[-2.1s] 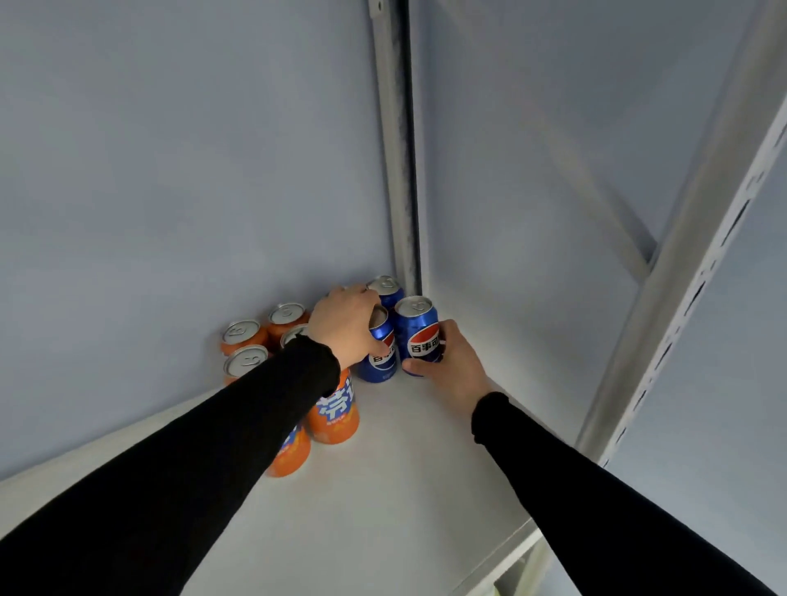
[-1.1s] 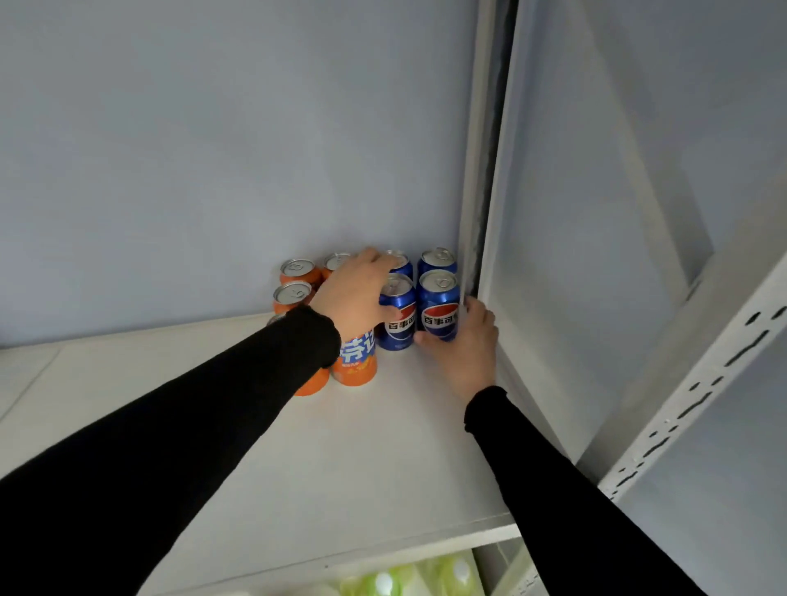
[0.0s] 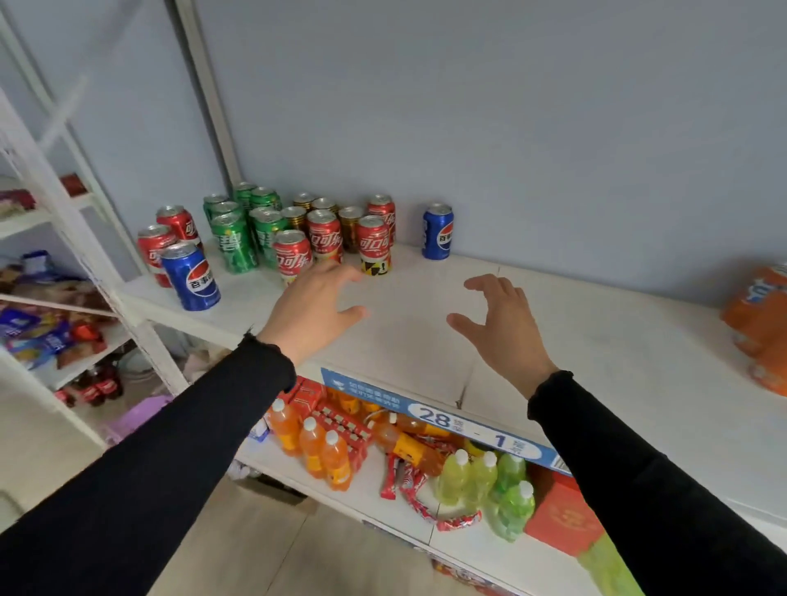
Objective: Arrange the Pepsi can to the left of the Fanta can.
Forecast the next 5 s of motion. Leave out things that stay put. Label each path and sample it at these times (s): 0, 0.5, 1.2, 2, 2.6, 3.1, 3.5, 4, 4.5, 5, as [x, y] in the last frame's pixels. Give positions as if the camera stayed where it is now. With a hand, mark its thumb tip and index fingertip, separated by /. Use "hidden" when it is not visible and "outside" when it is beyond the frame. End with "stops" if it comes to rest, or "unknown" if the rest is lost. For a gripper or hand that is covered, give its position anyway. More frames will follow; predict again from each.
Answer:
blue Pepsi can: [438, 231] [438, 231] [415, 251] [396, 316] outside outside outside outside outside outside
blue Pepsi can: [191, 275] [191, 275] [191, 275] [264, 298] [763, 471] outside outside outside stops
left hand: [365, 307]/[359, 276] [331, 244]/[326, 217] [235, 233]/[231, 206] [276, 310]/[279, 259] [785, 513]/outside outside outside outside outside [670, 390]/[656, 352]
right hand: [451, 315]/[467, 284] [429, 248]/[456, 230] [392, 265]/[425, 258] [359, 335]/[405, 320] outside outside outside outside outside [739, 411]/[746, 373]

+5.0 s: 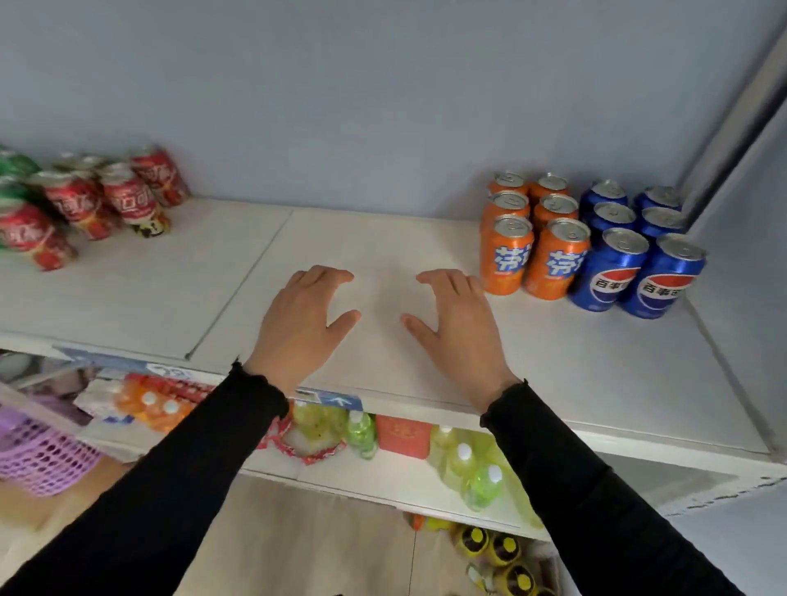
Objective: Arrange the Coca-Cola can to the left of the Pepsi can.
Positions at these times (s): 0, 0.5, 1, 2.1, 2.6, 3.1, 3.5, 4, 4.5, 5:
red Coca-Cola can: [33, 234] [33, 234] [33, 234] [196, 218] [384, 210] [414, 198] stops
red Coca-Cola can: [135, 200] [135, 200] [135, 200] [257, 200] [437, 211] [452, 199] stops
left hand: [354, 310]/[348, 275] [72, 325]/[68, 291] [21, 275]/outside [197, 238]/[179, 183] [390, 232]/[376, 178] [418, 220]/[404, 168] [397, 225]/[374, 170] [182, 225]/[173, 197] [78, 218]/[29, 166] [90, 225]/[58, 174]
right hand: [409, 317]/[421, 282] [132, 319]/[150, 280] [105, 254]/[133, 218] [232, 221]/[266, 203] [412, 231]/[443, 215] [427, 221]/[459, 199] [417, 229]/[460, 203] [210, 230]/[223, 206] [135, 198]/[169, 174] [140, 198]/[171, 181]

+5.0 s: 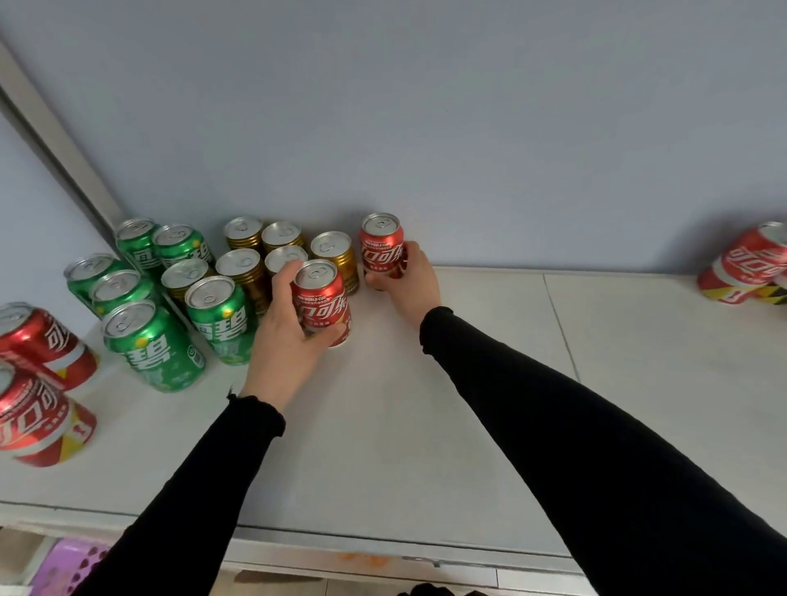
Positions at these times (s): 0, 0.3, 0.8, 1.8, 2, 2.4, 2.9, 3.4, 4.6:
red Coca-Cola can: [321, 301] [422, 300] [737, 318] [785, 293] stops
red Coca-Cola can: [382, 248] [479, 262] outside outside stops
red Coca-Cola can: [37, 415] [37, 415] [37, 415] [37, 415] [37, 415] [37, 415] [37, 415] [27, 410] [431, 509]
red Coca-Cola can: [47, 344] [47, 344] [47, 344] [47, 344] [47, 344] [47, 344] [47, 344] [47, 344] [314, 445]
left hand: [344, 329]/[304, 264] [448, 326]/[408, 260] [778, 352]/[750, 273] outside/[759, 289] [697, 391]/[673, 341] [385, 481]/[364, 426] [50, 523]/[32, 489] outside [338, 469]/[316, 404]
right hand: [366, 277]/[393, 249] [465, 289]/[487, 261] outside outside [757, 392]/[768, 343] [457, 463]/[459, 406] [178, 490]/[184, 423] outside/[48, 390] [385, 549]/[443, 507]

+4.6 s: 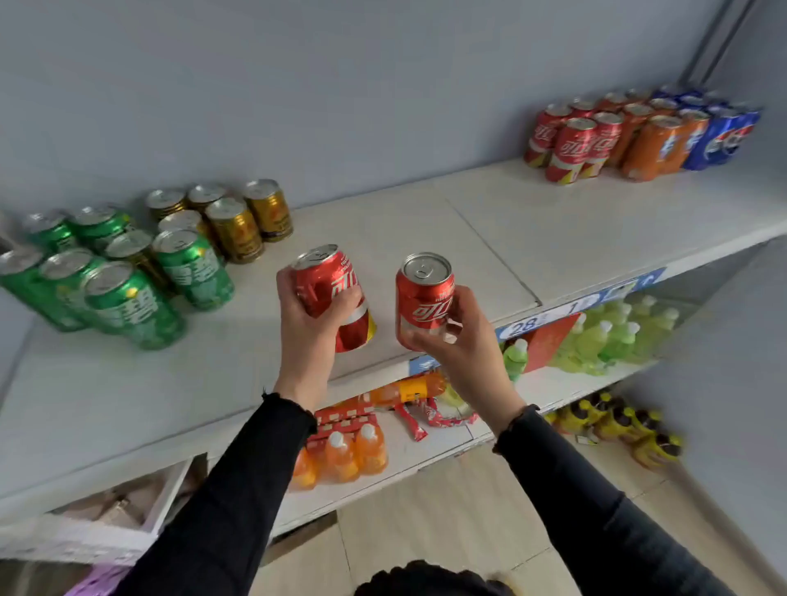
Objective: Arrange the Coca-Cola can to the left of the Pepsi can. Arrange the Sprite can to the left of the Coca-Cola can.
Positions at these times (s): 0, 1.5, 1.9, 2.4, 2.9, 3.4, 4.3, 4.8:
red Coca-Cola can: [424, 300] [638, 154] [627, 155] stops
red Coca-Cola can: [332, 296] [605, 164] stops
green Sprite can: [133, 305] [133, 305] [133, 305] [133, 305] [133, 305] [133, 305] [141, 303] [296, 231]
green Sprite can: [194, 268] [194, 268] [194, 268] [194, 268] [194, 268] [194, 268] [198, 262] [364, 200]
left hand: [359, 291]/[323, 266] [619, 172]/[608, 127] [614, 172]/[607, 127] [601, 203]/[582, 181] [473, 291]/[447, 264] [297, 345]/[245, 315] [179, 310]/[95, 265] [326, 245]/[278, 190]
right hand: [406, 333]/[430, 296] [635, 171]/[647, 150] [629, 174]/[636, 153] [663, 181]/[658, 169] [520, 254]/[507, 224] [364, 298]/[348, 259] [190, 292]/[206, 246] [353, 224]/[373, 192]

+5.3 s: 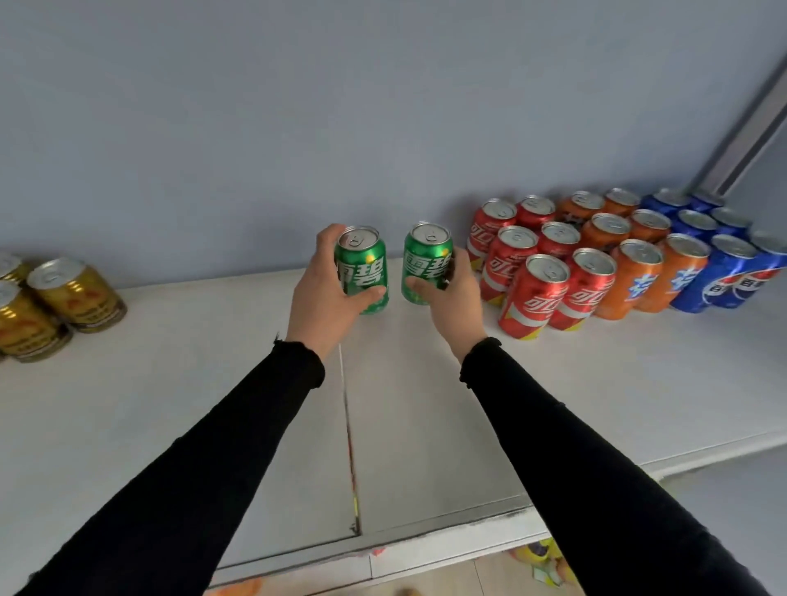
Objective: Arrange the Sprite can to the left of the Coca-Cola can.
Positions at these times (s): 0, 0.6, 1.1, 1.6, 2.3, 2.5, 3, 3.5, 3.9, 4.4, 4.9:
green Sprite can: [363, 268] [401, 245] [401, 237] stops
green Sprite can: [427, 262] [443, 241] [444, 231] stops
green Sprite can: outside outside outside outside outside outside outside outside [366, 318] [456, 274] [456, 270]
green Sprite can: outside outside outside outside outside outside outside outside [284, 328] [410, 278] [411, 277]
left hand: [386, 292]/[352, 233] [424, 270]/[395, 216] [290, 321]/[275, 290] outside outside outside outside outside [299, 346]/[273, 291] [428, 292]/[401, 249] [420, 295]/[389, 243]
right hand: [410, 284]/[433, 256] [431, 266]/[452, 230] [339, 327]/[342, 281] outside outside outside outside outside/[12, 356] [342, 346]/[379, 312] [437, 298]/[466, 263] [435, 308]/[468, 262]

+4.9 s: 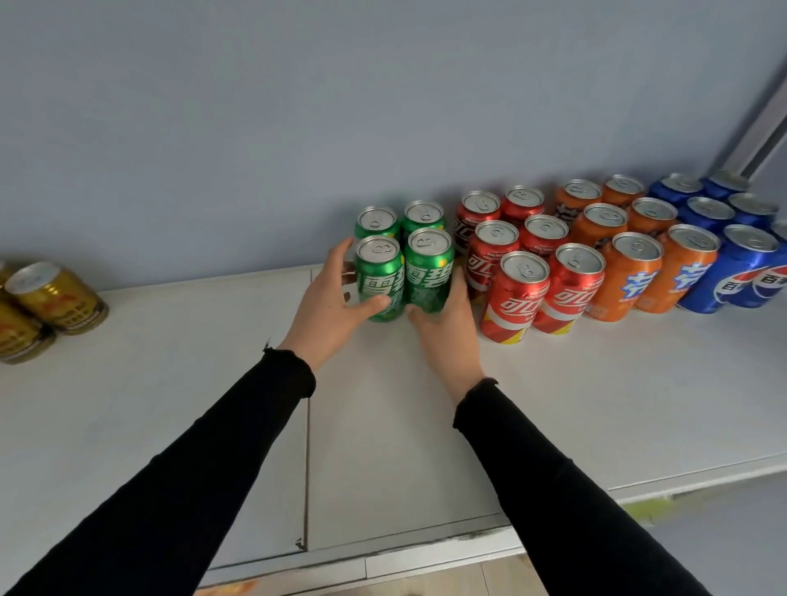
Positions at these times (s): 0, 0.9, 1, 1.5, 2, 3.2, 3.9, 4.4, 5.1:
green Sprite can: [428, 270] hidden hidden hidden hidden [430, 251] stops
green Sprite can: outside outside outside outside outside [268, 331] [385, 323] stops
green Sprite can: outside outside outside outside outside [385, 341] [446, 310] [444, 306] [440, 319]
left hand: [387, 298]/[357, 243] outside outside outside outside [283, 332]/[280, 283] [399, 325]/[380, 283] [397, 321]/[383, 272] [244, 403]/[236, 358]
right hand: [406, 311]/[443, 261] outside outside outside outside [371, 327]/[411, 303] [433, 350]/[463, 306] [433, 343]/[462, 296] [301, 408]/[300, 361]

